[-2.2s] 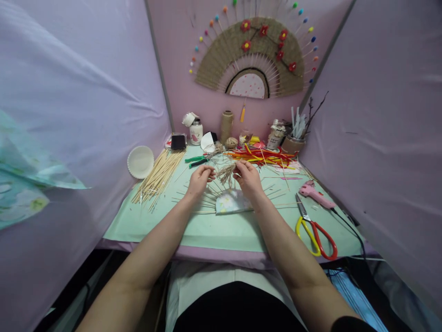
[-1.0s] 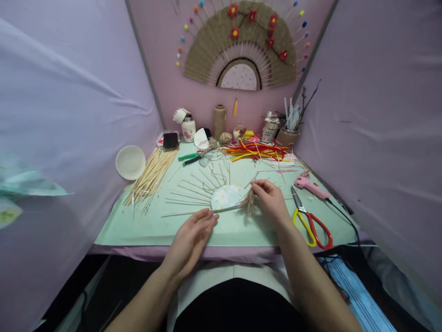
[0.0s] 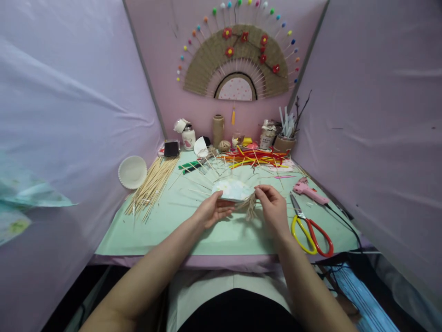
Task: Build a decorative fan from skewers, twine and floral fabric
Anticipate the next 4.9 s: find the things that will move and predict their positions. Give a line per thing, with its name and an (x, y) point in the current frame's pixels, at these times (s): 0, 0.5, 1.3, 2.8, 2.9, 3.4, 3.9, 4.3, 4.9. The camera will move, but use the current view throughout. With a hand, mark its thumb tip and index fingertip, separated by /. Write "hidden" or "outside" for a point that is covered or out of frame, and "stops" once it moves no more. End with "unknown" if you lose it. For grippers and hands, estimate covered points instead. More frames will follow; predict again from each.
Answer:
floral semicircle fan with skewer ribs: (232, 190) (231, 178) (232, 185) (232, 192) (232, 192) (232, 191) (231, 191) (229, 194) (224, 194)
jute twine tassel: (249, 207) (231, 210) (239, 214) (234, 222) (232, 222) (231, 228) (225, 231) (220, 234) (216, 236)
left hand: (223, 190)/(230, 196) (222, 186)/(234, 188) (225, 192)/(233, 192) (225, 198)/(230, 198) (225, 198)/(230, 198) (225, 195)/(227, 199) (222, 195)/(228, 202) (232, 203)/(228, 205) (230, 208)/(225, 208)
right hand: (256, 188)/(255, 189) (236, 193)/(236, 196) (238, 197)/(239, 199) (234, 204)/(235, 204) (233, 204)/(235, 206) (242, 200)/(243, 201) (242, 202)/(240, 204) stops

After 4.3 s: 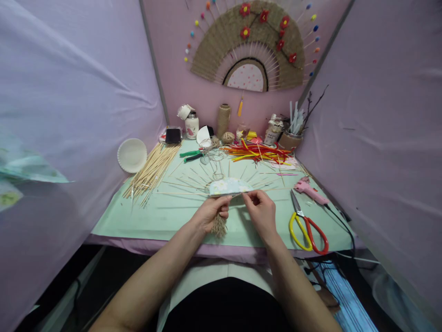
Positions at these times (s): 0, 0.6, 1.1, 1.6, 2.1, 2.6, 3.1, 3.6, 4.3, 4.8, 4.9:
floral semicircle fan with skewer ribs: (230, 186) (225, 185) (222, 189) (222, 190) (223, 190) (225, 180) (233, 148) (232, 144) stops
left hand: (233, 195)/(229, 197) (231, 200)/(225, 200) (217, 201)/(217, 204) (212, 201)/(211, 203) (211, 198)/(208, 187) (210, 185)/(204, 179) (223, 134)/(223, 136) (220, 128)/(224, 132) (232, 129)/(238, 126) (225, 134)/(239, 126) (224, 134)/(237, 126)
right hand: (245, 193)/(246, 200) (244, 195)/(244, 198) (240, 195)/(241, 200) (240, 202)/(241, 205) (239, 200)/(240, 205) (245, 186)/(249, 191) (255, 136)/(263, 138) (254, 130)/(256, 133) (249, 138)/(243, 132) (253, 128)/(245, 131) (255, 126)/(246, 129)

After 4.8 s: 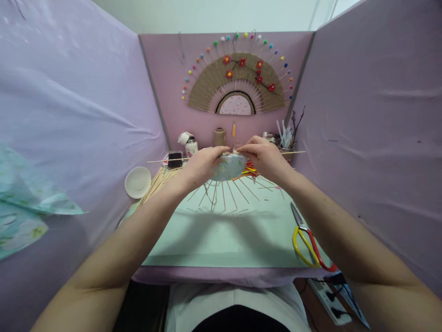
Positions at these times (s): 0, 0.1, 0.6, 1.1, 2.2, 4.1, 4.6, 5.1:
floral semicircle fan with skewer ribs: (228, 166) (228, 166) (228, 166) (228, 165) (223, 164) (228, 186) (230, 190) (230, 191)
pink hot glue gun: (299, 202) (299, 202) (299, 202) (299, 202) (310, 200) (280, 197) stops
left hand: (218, 158)/(230, 150) (217, 158)/(228, 151) (218, 156)/(226, 151) (216, 153)/(224, 149) (207, 161)/(203, 156) (213, 189)/(212, 181) (217, 193)/(218, 185) (218, 194)/(218, 185)
right hand: (242, 151)/(236, 154) (243, 150)/(236, 152) (251, 155)/(247, 157) (253, 158)/(249, 158) (310, 203)/(316, 202) (274, 209)/(258, 193) (273, 212)/(257, 198) (275, 211)/(259, 194)

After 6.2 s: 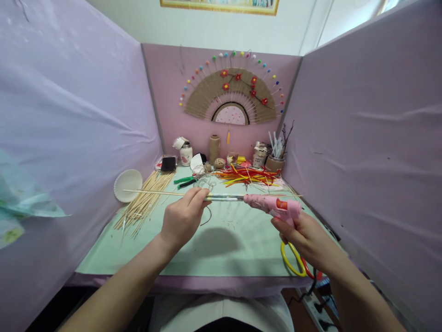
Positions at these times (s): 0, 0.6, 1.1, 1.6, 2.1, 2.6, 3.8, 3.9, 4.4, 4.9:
floral semicircle fan with skewer ribs: (224, 198) (224, 199) (224, 198) (226, 195) (215, 183) (220, 185) (222, 182) (222, 183) (219, 186) (218, 187)
pink hot glue gun: (275, 206) (275, 206) (277, 207) (283, 212) (305, 215) hidden (302, 221) stops
left hand: (207, 199)/(208, 191) (207, 200)/(209, 192) (207, 200)/(208, 193) (204, 199)/(205, 190) (195, 188)/(196, 181) (199, 184)/(200, 178) (217, 182)/(216, 176) (218, 183)/(217, 180) (211, 187)/(212, 186) (210, 189)/(209, 188)
right hand: (270, 216)/(252, 198) (269, 217)/(250, 199) (271, 218)/(255, 203) (282, 220)/(276, 219) (305, 220)/(311, 225) (253, 190)/(254, 172) (228, 184)/(226, 176) (227, 184)/(227, 177) (231, 186)/(224, 181) (231, 189)/(221, 185)

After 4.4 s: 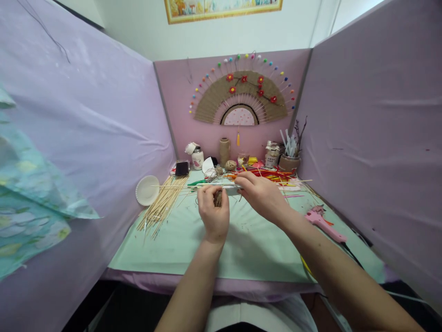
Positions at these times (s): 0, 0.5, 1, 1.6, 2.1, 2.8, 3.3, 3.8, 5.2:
floral semicircle fan with skewer ribs: (230, 188) (229, 189) (226, 191) (225, 197) (228, 208) (230, 217) (231, 217) (230, 210) (219, 205)
jute twine tassel: (218, 197) (216, 199) (223, 202) (230, 214) hidden hidden hidden hidden hidden
left hand: (222, 190)/(223, 189) (221, 191)/(220, 191) (221, 200)/(216, 195) (227, 200)/(218, 192) (228, 213)/(223, 205) (230, 225)/(226, 216) (231, 227)/(227, 218) (224, 218)/(219, 211) (214, 213)/(210, 207)
right hand: (241, 188)/(234, 183) (242, 191)/(232, 187) (245, 191)/(233, 188) (248, 197)/(237, 195) (251, 213)/(242, 210) (244, 235)/(238, 226) (245, 238)/(238, 228) (256, 230)/(248, 222) (288, 189)/(288, 190)

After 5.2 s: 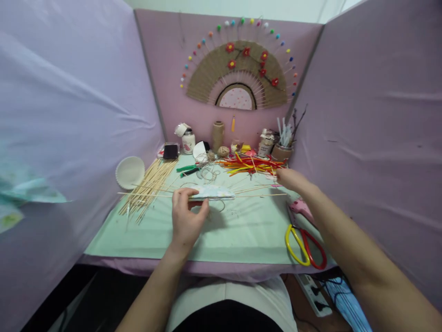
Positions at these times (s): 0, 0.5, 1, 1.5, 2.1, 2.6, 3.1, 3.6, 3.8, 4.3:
floral semicircle fan with skewer ribs: (209, 192) (212, 194) (214, 195) (215, 195) (218, 197) (217, 193) (216, 191) (216, 191) (217, 191) (212, 189)
single bamboo skewer: hidden (249, 203) (237, 203) (236, 204) (235, 205) (235, 203) (237, 206) (237, 207) (239, 207) (249, 203)
left hand: (204, 200)/(199, 193) (205, 201)/(201, 194) (207, 203)/(202, 196) (208, 204)/(203, 197) (205, 207)/(205, 198) (208, 204)/(204, 196) (209, 208)/(202, 201) (208, 205)/(202, 200) (210, 205)/(202, 200) (207, 202)/(198, 197)
right hand: (278, 178)/(278, 179) (268, 207)/(264, 208) (254, 208)/(249, 208) (253, 209)/(248, 208) (255, 212)/(250, 210) (256, 209)/(249, 207) (257, 212)/(249, 211) (257, 212)/(248, 210) (258, 212)/(250, 211) (267, 209)/(259, 208)

